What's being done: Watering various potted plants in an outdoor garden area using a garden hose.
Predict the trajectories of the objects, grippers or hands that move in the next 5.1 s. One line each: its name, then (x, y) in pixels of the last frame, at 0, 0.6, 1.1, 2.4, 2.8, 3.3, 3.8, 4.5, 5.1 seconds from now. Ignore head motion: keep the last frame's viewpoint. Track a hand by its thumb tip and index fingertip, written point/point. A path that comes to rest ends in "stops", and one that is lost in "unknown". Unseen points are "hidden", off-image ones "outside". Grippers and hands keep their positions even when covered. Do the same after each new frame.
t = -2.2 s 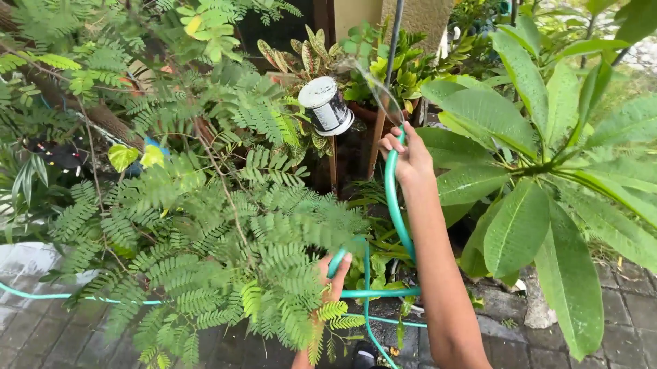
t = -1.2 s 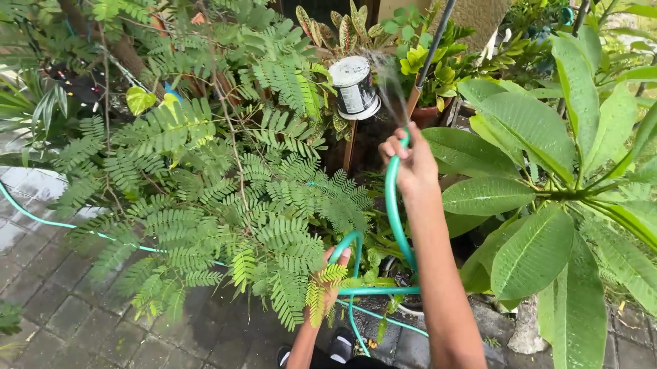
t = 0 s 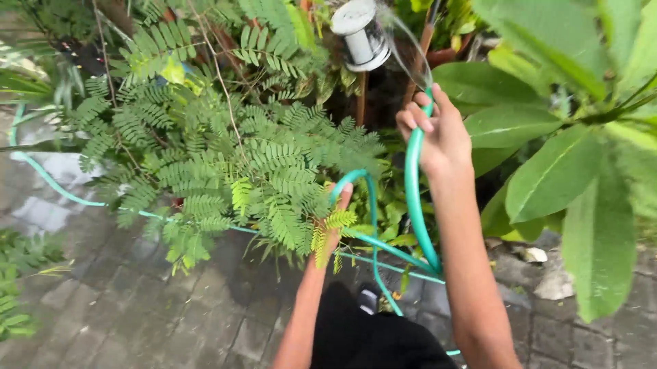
green garden hose: (395, 252) (364, 271) outside outside outside outside outside outside outside
left hand: (347, 196)/(333, 184) (334, 230)/(324, 245) (283, 308)/(276, 322) outside outside outside outside outside outside
right hand: (433, 86)/(428, 99) (423, 185)/(416, 203) (337, 295)/(327, 314) outside outside outside outside outside outside

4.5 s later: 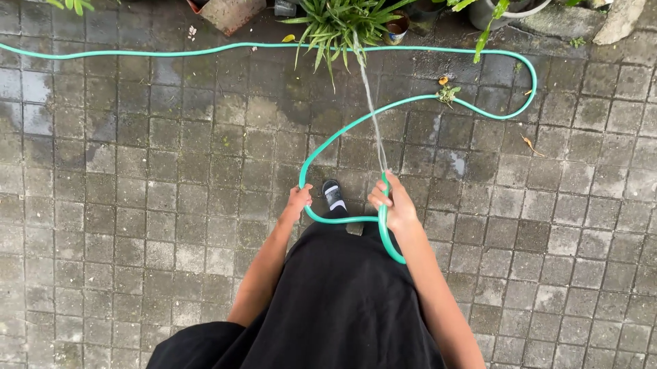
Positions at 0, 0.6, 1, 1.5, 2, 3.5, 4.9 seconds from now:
left hand: (312, 185)/(309, 191) (303, 193)/(302, 198) (304, 194)/(303, 199) (303, 195)/(300, 201) (302, 192)/(299, 199) (303, 187)/(298, 194) (303, 194)/(299, 200)
right hand: (387, 169)/(387, 183) (387, 172)/(386, 187) (381, 183)/(381, 198) (384, 186)/(384, 202) (385, 183)/(385, 199) (387, 177)/(386, 192) (400, 196)/(397, 209)

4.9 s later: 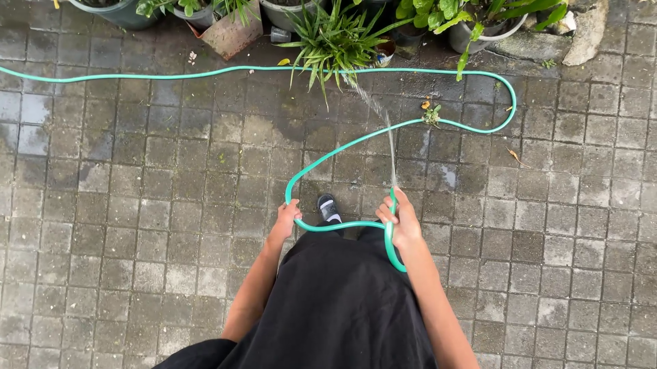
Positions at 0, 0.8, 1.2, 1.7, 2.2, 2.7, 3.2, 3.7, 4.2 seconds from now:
green garden hose: (342, 225) (344, 228) (345, 227) (357, 229) (386, 235) (394, 236) stops
left hand: (299, 199)/(295, 206) (301, 200)/(297, 208) (301, 201)/(297, 208) (310, 204)/(306, 211) (328, 212)/(326, 219) (333, 226)/(332, 233) (339, 224)/(337, 230) stops
right hand: (395, 185)/(392, 197) (391, 188)/(388, 202) (393, 190)/(392, 199) (407, 196)/(407, 203) (444, 201)/(447, 218) (458, 211)/(464, 232) stops

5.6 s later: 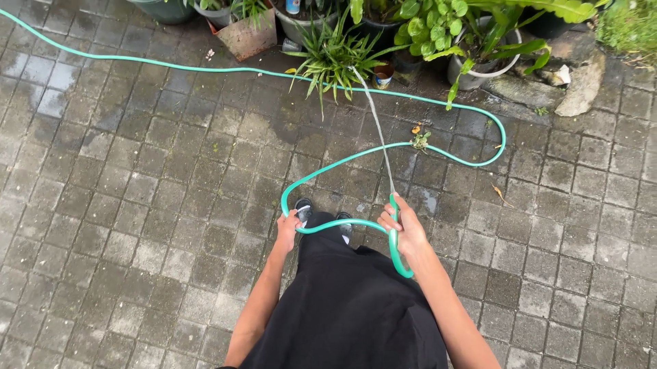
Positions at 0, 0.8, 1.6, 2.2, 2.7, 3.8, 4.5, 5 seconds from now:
green garden hose: (344, 221) (343, 220) (341, 221) (335, 217) (318, 215) (220, 219) (212, 220) (208, 222)
left hand: (297, 210)/(295, 216) (296, 210)/(296, 213) (295, 209)/(295, 212) (288, 208)/(289, 210) (278, 200)/(278, 201) (209, 201)/(207, 205) (203, 203)/(202, 207) (201, 202)/(199, 206)
right hand: (395, 191)/(394, 210) (393, 192)/(392, 212) (393, 194)/(391, 213) (385, 187)/(383, 207) (364, 178)/(361, 196) (243, 167)/(234, 184) (234, 169)/(225, 184) (228, 173)/(218, 188)

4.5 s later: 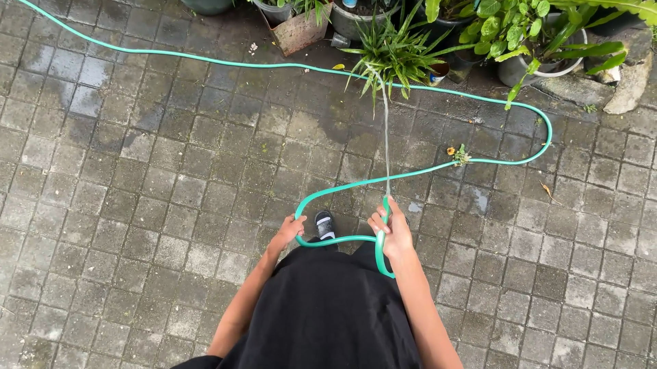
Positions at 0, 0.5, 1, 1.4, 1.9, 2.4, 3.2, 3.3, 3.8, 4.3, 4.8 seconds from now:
green garden hose: (340, 240) (338, 242) (338, 243) (339, 244) (340, 243) (344, 243) (339, 235) (337, 235) (336, 230) (338, 232) (334, 221)
left hand: (305, 217)/(303, 221) (304, 216)/(303, 221) (303, 218)/(301, 222) (303, 218)/(302, 222) (303, 218)/(301, 223) (301, 220)/(298, 226) (294, 219)/(293, 224) (292, 219)/(292, 224) (291, 217)/(282, 219) (291, 216)/(284, 222) (286, 221)/(281, 228)
right hand: (390, 195)/(387, 212) (386, 199)/(383, 217) (392, 198)/(388, 217) (391, 201)/(388, 221) (395, 203)/(390, 223) (401, 201)/(397, 221) (403, 193)/(400, 213) (403, 191)/(399, 210) (397, 189)/(393, 207) (402, 199)/(399, 210) (404, 193)/(400, 207)

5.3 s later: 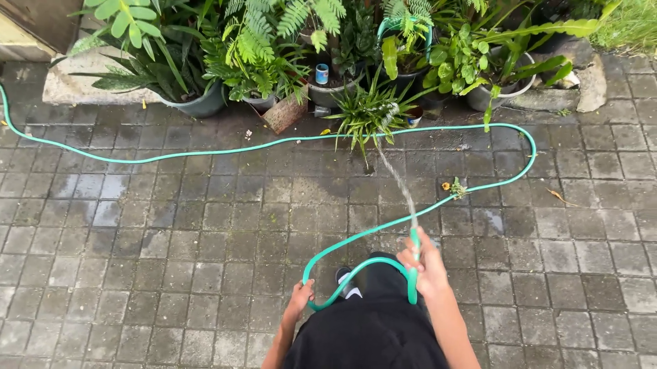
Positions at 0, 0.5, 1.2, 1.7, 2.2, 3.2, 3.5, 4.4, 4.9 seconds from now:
green garden hose: (359, 268) (357, 272) (362, 278) (365, 290) (363, 295) (360, 293) (357, 290) (388, 262) (414, 247)
left hand: (312, 281)/(308, 289) (312, 282)/(307, 289) (317, 279)/(316, 282) (325, 277)/(325, 283) (323, 278)/(323, 285) (321, 276)/(318, 284) (318, 282)/(314, 289) (351, 265)/(345, 271) (371, 244)/(366, 250)
right hand: (418, 230)/(416, 244) (412, 230)/(412, 243) (405, 238)/(407, 252) (409, 232)/(413, 249) (400, 240)/(404, 254) (400, 242)/(404, 263) (399, 244)/(402, 260) (439, 224)/(443, 235) (443, 180)/(451, 190)

